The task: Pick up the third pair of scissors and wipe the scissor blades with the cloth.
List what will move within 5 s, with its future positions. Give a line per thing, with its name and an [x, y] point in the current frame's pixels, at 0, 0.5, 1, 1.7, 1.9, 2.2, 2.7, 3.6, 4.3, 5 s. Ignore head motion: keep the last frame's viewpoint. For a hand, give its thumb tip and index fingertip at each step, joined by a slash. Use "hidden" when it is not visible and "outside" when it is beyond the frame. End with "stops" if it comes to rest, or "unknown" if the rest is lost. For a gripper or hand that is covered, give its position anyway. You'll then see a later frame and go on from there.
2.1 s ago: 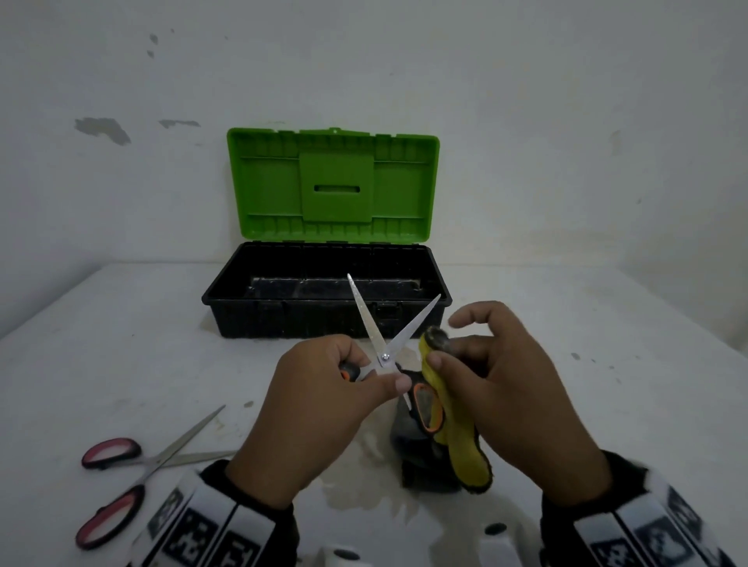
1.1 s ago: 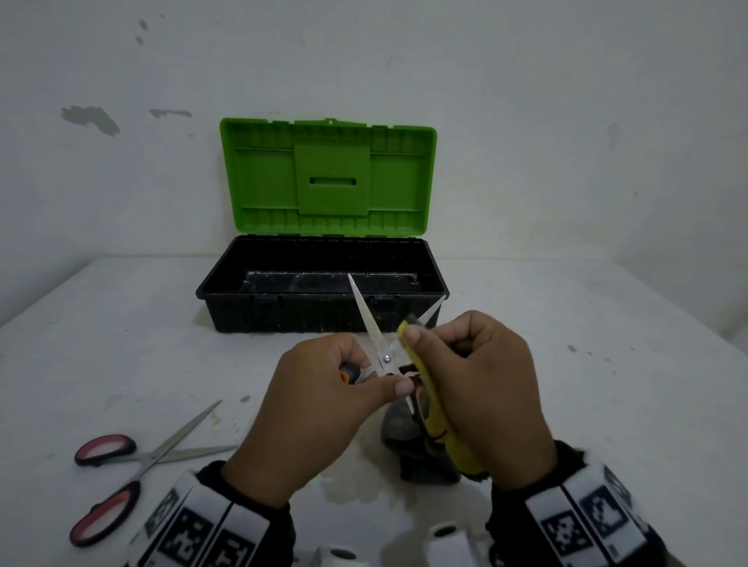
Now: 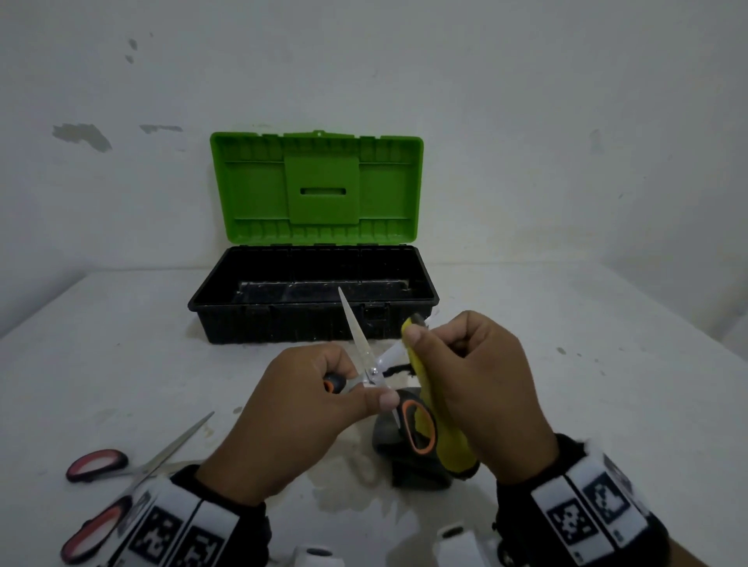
black and orange scissors: [374, 372] [379, 376] [387, 364] [384, 370] [387, 367] [386, 370] [381, 353] [376, 357] [375, 364] [360, 354]
yellow and grey cloth: [442, 427] [453, 413] [445, 456] [452, 424] [459, 414] [462, 409] [429, 423] [437, 405] [442, 410] [476, 415]
left hand: [402, 394]/[355, 397] [408, 403]/[357, 404] [418, 386]/[381, 395] [412, 393]/[362, 400] [413, 392]/[360, 397] [414, 396]/[356, 401] [409, 370]/[366, 374] [403, 377]/[362, 384] [402, 381]/[355, 386] [331, 359]/[346, 351]
right hand: [413, 323]/[431, 347] [444, 301]/[460, 332] [406, 359]/[420, 367] [416, 342]/[433, 357] [433, 321]/[451, 341] [445, 308]/[463, 335] [396, 336]/[415, 350] [420, 301]/[434, 332] [424, 302]/[438, 332] [502, 316]/[511, 343]

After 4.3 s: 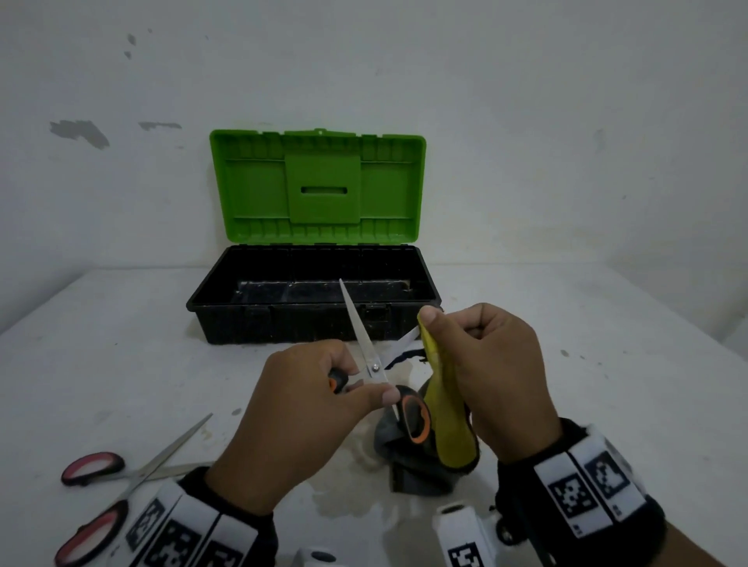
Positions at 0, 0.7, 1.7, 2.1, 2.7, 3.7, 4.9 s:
black and orange scissors: [376, 368] [361, 357] [385, 379] [388, 368] [386, 359] [378, 367] [376, 361]
yellow and grey cloth: [445, 415] [479, 420] [455, 444] [448, 448] [435, 431] [432, 425] [453, 413]
left hand: [405, 386]/[356, 391] [331, 363]/[347, 354] [328, 321]/[360, 338] [381, 343]/[399, 357] [366, 328]/[391, 348] [361, 346]/[369, 378] [363, 341]/[361, 379]
right hand: [427, 305]/[441, 336] [506, 319]/[515, 346] [411, 380]/[428, 378] [404, 374]/[426, 374] [399, 371]/[421, 368] [404, 332]/[424, 352] [429, 315]/[448, 337]

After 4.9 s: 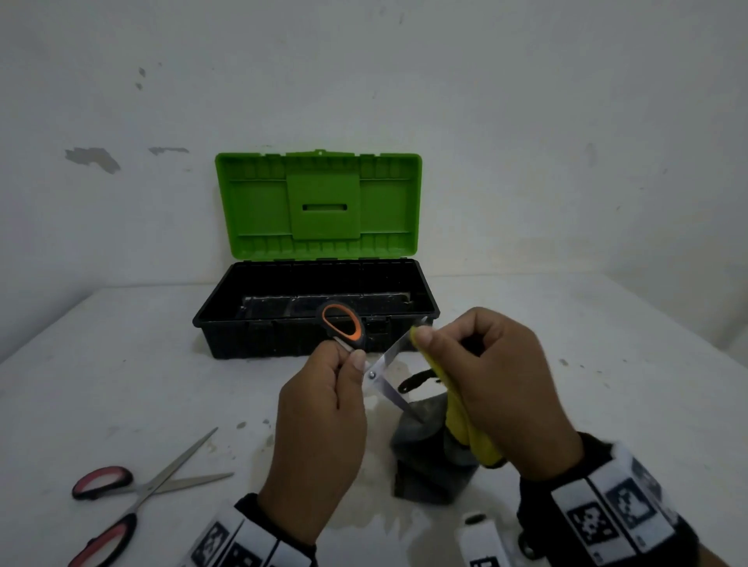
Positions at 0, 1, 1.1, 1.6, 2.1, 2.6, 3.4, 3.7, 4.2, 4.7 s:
black and orange scissors: [373, 374] [375, 363] [372, 365] [370, 355] [375, 351] [364, 356] [375, 364] stops
yellow and grey cloth: [448, 423] [443, 419] [434, 424] [448, 413] [424, 431] [450, 400] [437, 427] [436, 425] [450, 404] [449, 414]
left hand: [360, 354]/[359, 391] [366, 355]/[363, 371] [361, 355]/[359, 373] [359, 342]/[357, 365] [367, 343]/[366, 351] [354, 340]/[354, 364] [354, 344]/[361, 380] stops
right hand: [423, 328]/[442, 349] [422, 304]/[436, 339] [410, 316]/[425, 347] [436, 302]/[450, 335] [381, 326]/[400, 350] [432, 284]/[447, 315] [399, 332]/[420, 353] [401, 328]/[420, 349] [429, 300]/[444, 327] [424, 310]/[442, 337]

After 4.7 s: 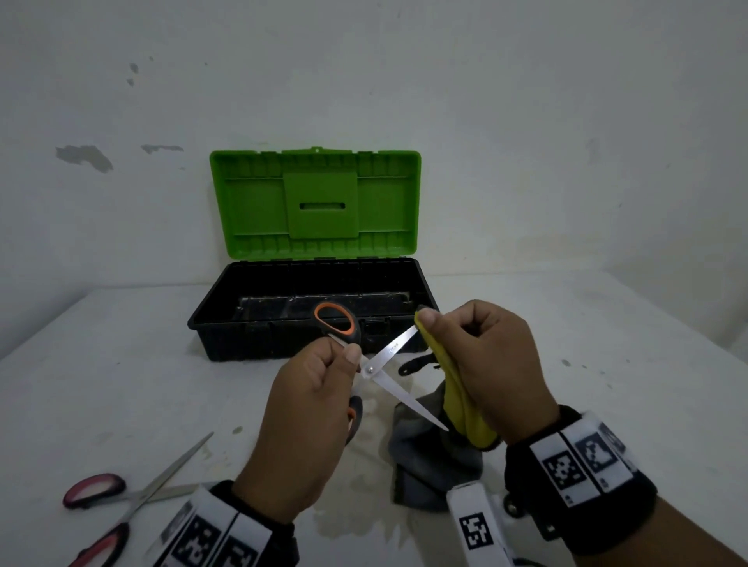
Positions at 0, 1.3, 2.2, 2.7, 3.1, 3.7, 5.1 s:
black and orange scissors: [370, 369] [380, 352] [352, 348] [359, 367] [366, 374] [373, 375] [362, 380]
yellow and grey cloth: [451, 419] [442, 442] [453, 445] [436, 426] [415, 444] [429, 429] [442, 415]
left hand: [353, 346]/[358, 388] [365, 354]/[337, 315] [373, 369]/[327, 378] [379, 386]/[337, 391] [393, 395]/[351, 386] [399, 399]/[352, 392] [387, 403]/[340, 404]
right hand: [425, 311]/[444, 339] [401, 349]/[419, 391] [450, 370]/[422, 380] [425, 361]/[435, 336] [378, 367]/[403, 363] [405, 335]/[433, 347] [440, 307]/[461, 327]

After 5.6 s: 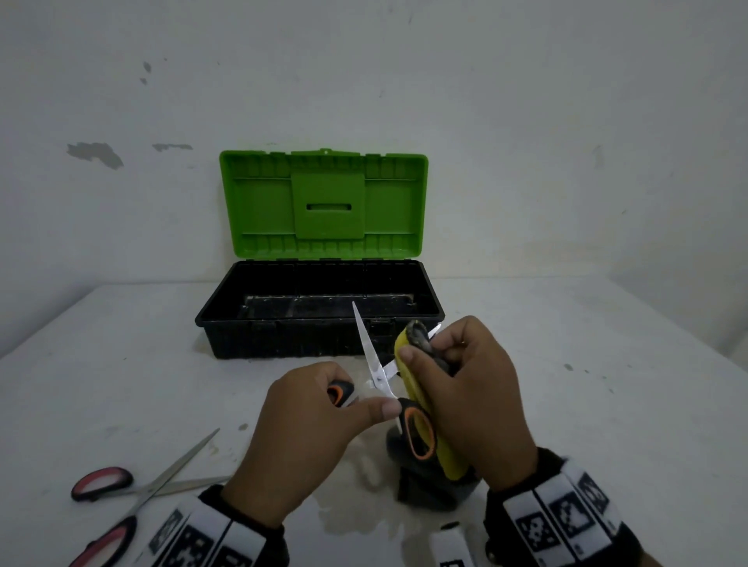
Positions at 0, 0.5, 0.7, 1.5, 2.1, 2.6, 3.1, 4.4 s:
black and orange scissors: [380, 379] [391, 385] [389, 381] [386, 367] [382, 363] [380, 367] [377, 372] [364, 342]
yellow and grey cloth: [439, 442] [459, 420] [455, 423] [432, 431] [423, 423] [445, 411] [450, 412] [389, 453]
left hand: [406, 403]/[349, 409] [414, 411]/[356, 414] [413, 405]/[352, 409] [412, 390]/[363, 389] [403, 384]/[357, 380] [399, 392]/[352, 388] [399, 399]/[351, 395] [312, 320]/[347, 333]
right hand: [404, 350]/[436, 353] [442, 323]/[474, 336] [433, 334]/[465, 343] [399, 351]/[429, 356] [404, 332]/[432, 345] [433, 319]/[459, 338] [443, 317]/[465, 338] [363, 405]/[389, 402]

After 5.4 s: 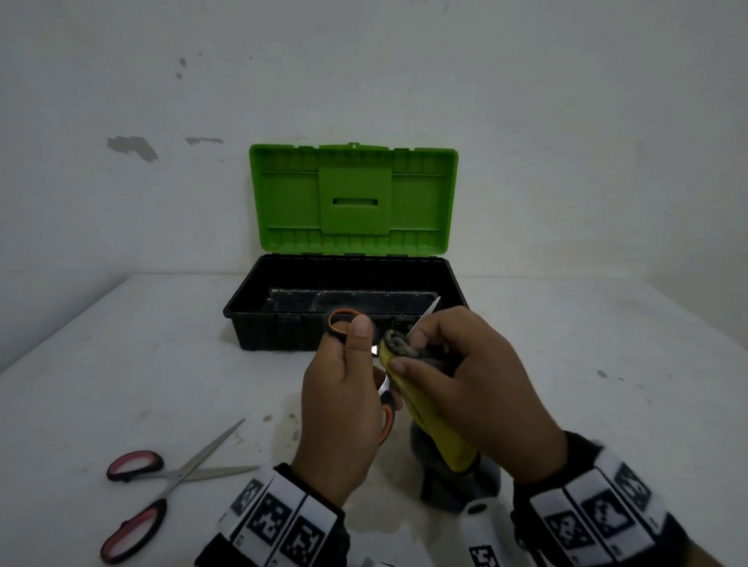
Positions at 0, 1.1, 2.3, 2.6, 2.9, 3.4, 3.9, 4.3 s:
black and orange scissors: [381, 357] [381, 369] [397, 365] [393, 366] [392, 367] [385, 371] [387, 363] [384, 363]
yellow and grey cloth: [442, 433] [454, 418] [443, 423] [437, 425] [439, 423] [460, 409] [450, 424] [450, 420]
left hand: [367, 324]/[391, 342] [357, 317]/[368, 354] [397, 342]/[397, 369] [392, 346]/[390, 368] [389, 347]/[389, 369] [376, 333]/[381, 365] [351, 307]/[367, 350] [355, 308]/[372, 349]
right hand: [395, 368]/[417, 356] [430, 323]/[450, 333] [417, 326]/[442, 344] [408, 330]/[433, 348] [409, 329]/[436, 349] [443, 299]/[469, 323] [413, 361]/[440, 354] [428, 333]/[456, 345]

